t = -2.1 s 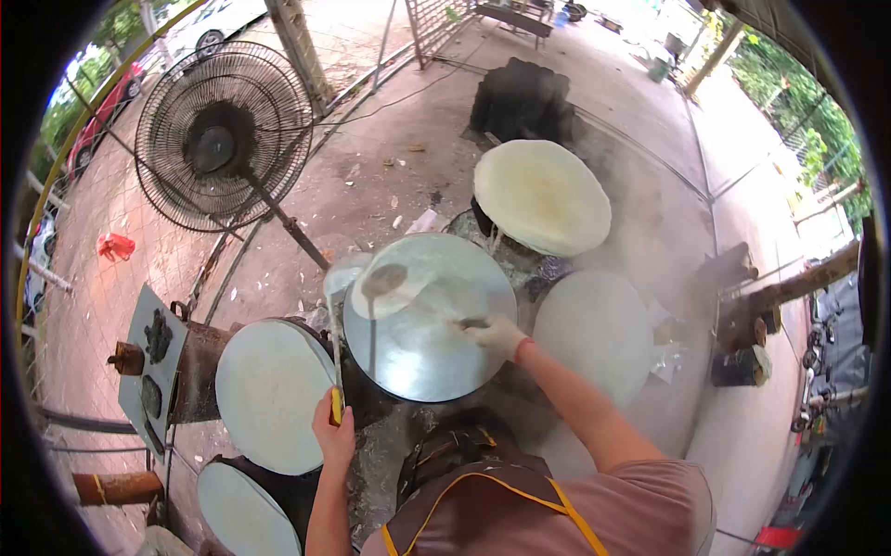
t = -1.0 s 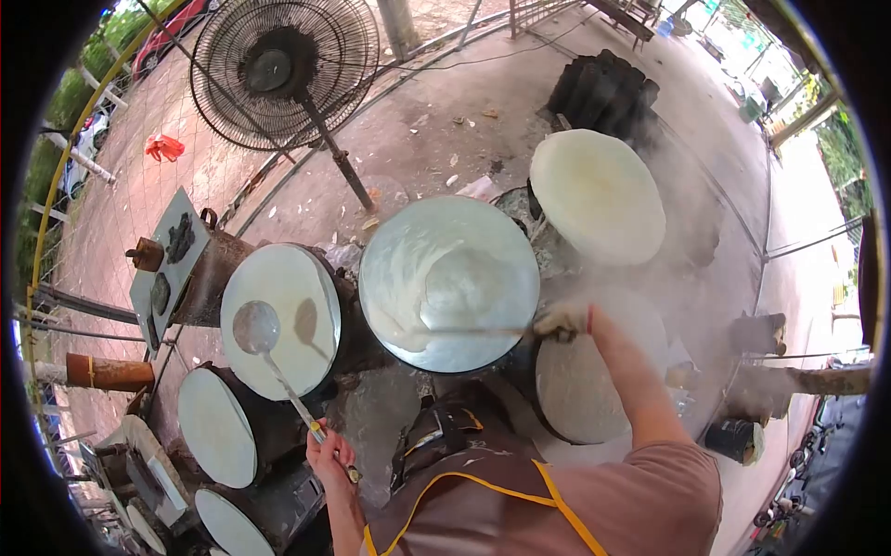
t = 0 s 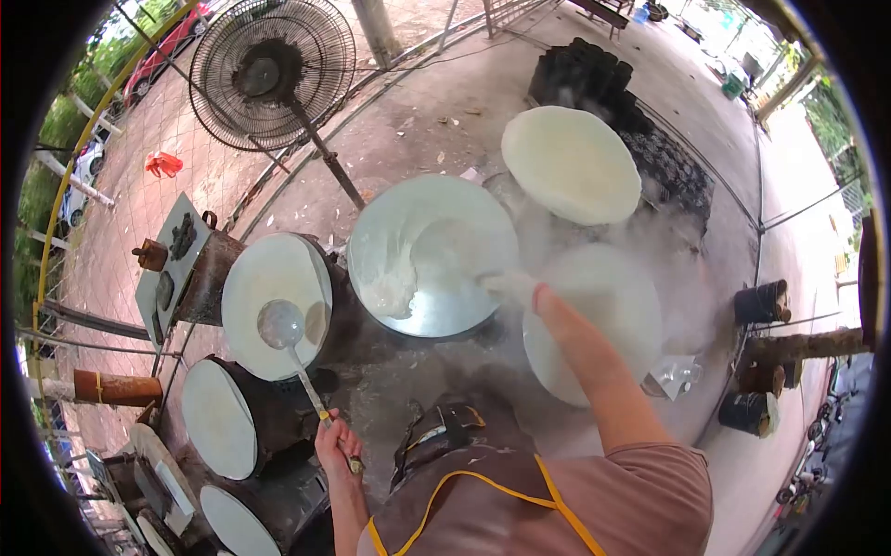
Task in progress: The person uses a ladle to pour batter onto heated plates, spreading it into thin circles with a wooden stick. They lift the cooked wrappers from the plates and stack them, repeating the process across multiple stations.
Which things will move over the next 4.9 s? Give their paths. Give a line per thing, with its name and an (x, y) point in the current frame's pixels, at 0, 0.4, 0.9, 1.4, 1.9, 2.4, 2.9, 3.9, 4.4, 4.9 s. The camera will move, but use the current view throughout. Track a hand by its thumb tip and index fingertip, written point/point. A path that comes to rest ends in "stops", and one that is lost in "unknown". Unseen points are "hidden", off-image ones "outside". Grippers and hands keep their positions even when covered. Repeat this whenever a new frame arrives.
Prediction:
metal ladle with yellow-trimmed handle: (306, 382) (274, 414) (252, 428) (259, 435) (319, 436) (379, 424) (358, 410) (341, 397) (366, 396) (395, 399)
long flat wooden stick: (480, 279) (405, 352) (368, 356) (433, 363) (449, 362) (499, 315) (506, 257) (500, 344) (481, 279) (480, 290)
left hand: (334, 421)/(334, 411) (291, 454)/(294, 445) (263, 466)/(269, 462) (274, 476)/(278, 467) (345, 480)/(346, 469) (400, 470)/(401, 457) (367, 457)/(371, 446) (345, 439)/(350, 429) (371, 440)/(371, 429) (400, 434)/(403, 430)
right hand: (481, 285)/(477, 285) (411, 374)/(410, 370) (365, 369)/(375, 364) (420, 368)/(424, 365) (462, 385)/(466, 378) (504, 342)/(506, 342) (508, 281)/(515, 273) (494, 353)/(500, 341) (489, 297)/(496, 288) (488, 303)/(484, 292)

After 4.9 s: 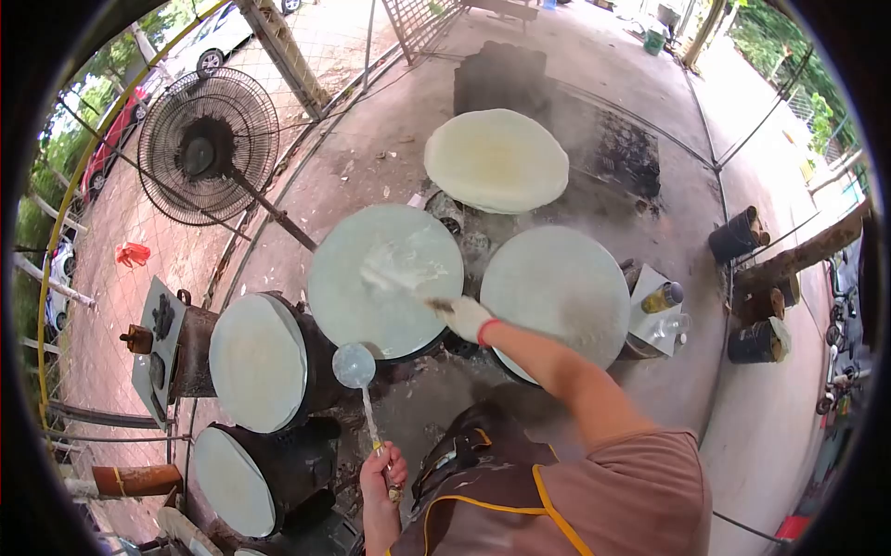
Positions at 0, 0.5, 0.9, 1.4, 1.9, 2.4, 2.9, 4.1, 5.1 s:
metal ladle with yellow-trimmed handle: (370, 417) (365, 373) (344, 386) (316, 472) (245, 555) outside (223, 532) (258, 459) (286, 430)
long flat wooden stick: (429, 300) (458, 325) (450, 324) (401, 365) (214, 432) (191, 448) (261, 319) (391, 69) (434, 176)
thin round pale wrapper: (234, 481) (234, 481) (234, 481) (234, 481) (234, 481) (217, 488) (254, 368) (427, 153) (490, 157)
left hand: (383, 448)/(385, 445) (393, 398)/(389, 402) (370, 424)/(370, 431) (334, 488)/(336, 495) outside outside (234, 543)/(235, 540) (272, 475)/(274, 476) (304, 452)/(306, 454)
right hand: (438, 310)/(434, 301) (467, 344)/(462, 339) (458, 344)/(454, 335) (417, 379)/(416, 366) (221, 443)/(231, 432) (198, 466)/(206, 461) (260, 332)/(272, 324) (397, 96)/(408, 85) (442, 181)/(461, 180)

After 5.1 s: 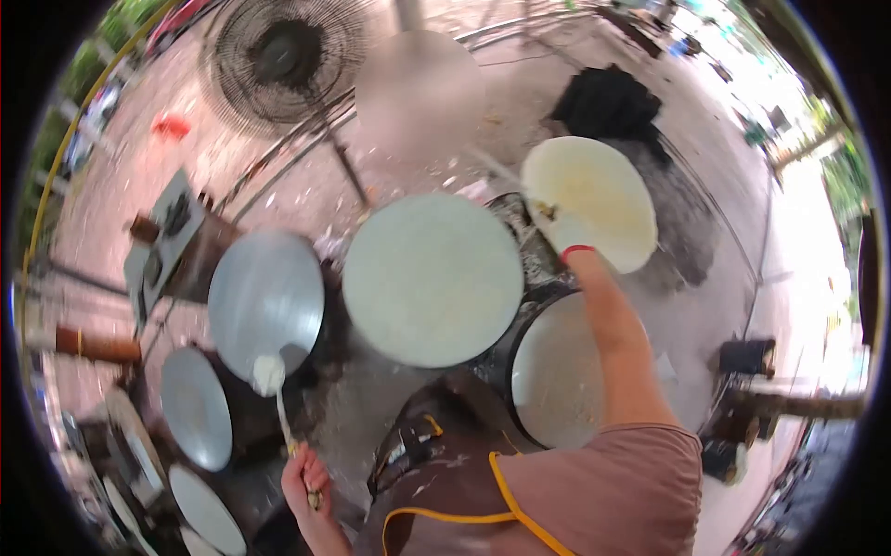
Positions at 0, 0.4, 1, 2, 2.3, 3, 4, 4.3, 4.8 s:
metal ladle with yellow-trimmed handle: (284, 421) (280, 460) outside (255, 527) (259, 532) outside outside outside outside
long flat wooden stick: (532, 199) (262, 384) (246, 526) (214, 511) (225, 525) outside outside outside outside
left hand: (297, 450)/(299, 453) (307, 487)/(306, 479) outside outside outside outside outside outside outside
right hand: (539, 211)/(555, 216) (292, 418)/(287, 404) (266, 543)/(263, 536) (239, 528)/(237, 523) (246, 536)/(248, 531) outside outside outside outside

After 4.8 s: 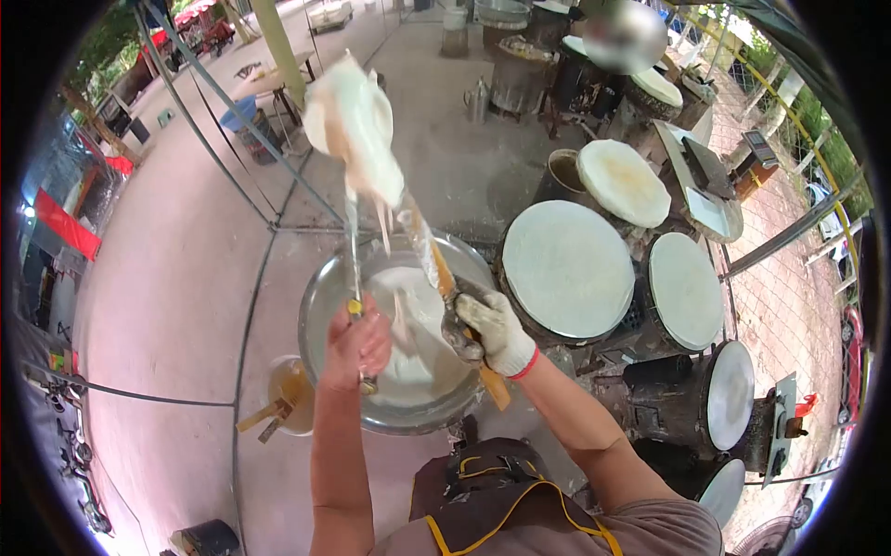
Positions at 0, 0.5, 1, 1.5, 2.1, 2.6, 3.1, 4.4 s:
metal ladle with yellow-trimmed handle: (354, 243) (578, 390) (725, 513) (734, 536) (734, 505) (743, 489) (744, 476) (745, 464)
long flat wooden stick: (441, 275) (623, 374) (669, 545) outside (693, 543) (714, 522) (715, 530) (723, 524)
left hand: (372, 308)/(370, 312) (565, 422)/(557, 429) (712, 521)/(712, 520) (720, 541)/(722, 537) (729, 495)/(732, 492) (739, 475)/(743, 474) (743, 453)/(749, 459) (730, 480)/(732, 477)
right hand: (458, 296)/(440, 293) (630, 406)/(626, 386) outside outside (697, 542)/(691, 542) (714, 522)/(711, 520) (720, 524)/(716, 522) (719, 535)/(716, 532)

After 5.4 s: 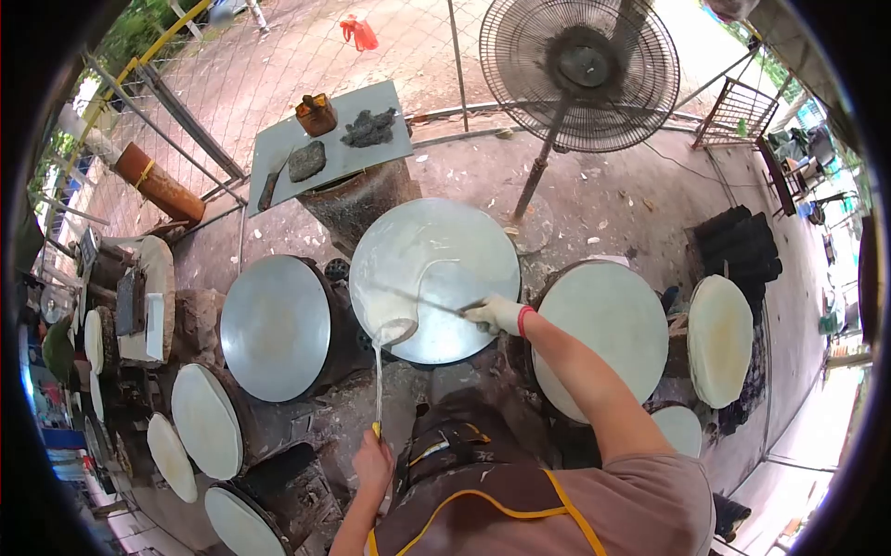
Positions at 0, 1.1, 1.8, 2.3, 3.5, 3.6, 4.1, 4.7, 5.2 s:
metal ladle with yellow-trimmed handle: (379, 389) (216, 424) (265, 446) (349, 457) (347, 423) (358, 422) (385, 414) (393, 369) (335, 420)
long flat wooden stick: (448, 310) (355, 373) (410, 395) (486, 354) (496, 331) (478, 322) (499, 301) (455, 361) (451, 366)
left hand: (383, 443)/(374, 438) (237, 469)/(240, 465) (279, 489)/(285, 481) (364, 510)/(366, 497) (344, 454)/(352, 455) (354, 453)/(364, 453) (387, 444)/(385, 452) (398, 386)/(395, 392) (334, 447)/(342, 449)
right hand: (468, 316)/(465, 318) (351, 384)/(359, 380) (414, 419)/(420, 416) (492, 377)/(495, 376) (493, 359)/(496, 347) (481, 346)/(481, 335) (488, 317)/(486, 311) (466, 384)/(460, 378) (457, 386)/(454, 372)

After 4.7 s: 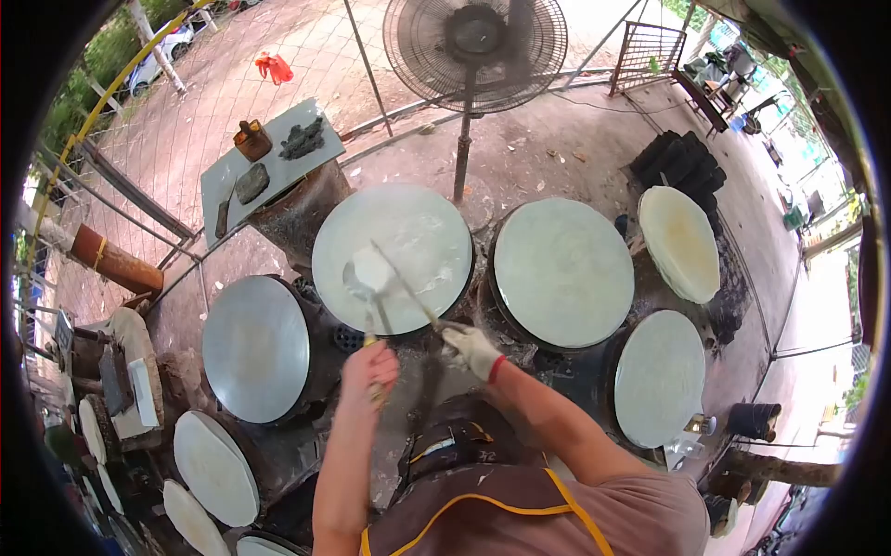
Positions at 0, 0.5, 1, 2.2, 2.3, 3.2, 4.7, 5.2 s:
metal ladle with yellow-trimmed handle: (370, 327) (325, 377) (245, 338) (205, 371) (205, 375) (193, 417) (232, 494) (241, 500)
long flat wooden stick: (429, 314) (427, 322) (320, 331) (264, 334) (244, 348) (262, 318) (254, 320) (263, 335)
left hand: (379, 342)/(379, 349) (331, 409)/(338, 406) (268, 369)/(265, 370) (212, 408)/(203, 389) (210, 416)/(202, 396) (219, 447)/(215, 440) (262, 499)/(259, 496) (271, 511)/(268, 504)
right hand: (445, 332)/(439, 330) (438, 338)/(432, 329) (326, 346)/(328, 335) (266, 352)/(275, 342) (251, 361)/(257, 349) (267, 332)/(271, 327) (256, 314)/(263, 317) (273, 333)/(280, 336)

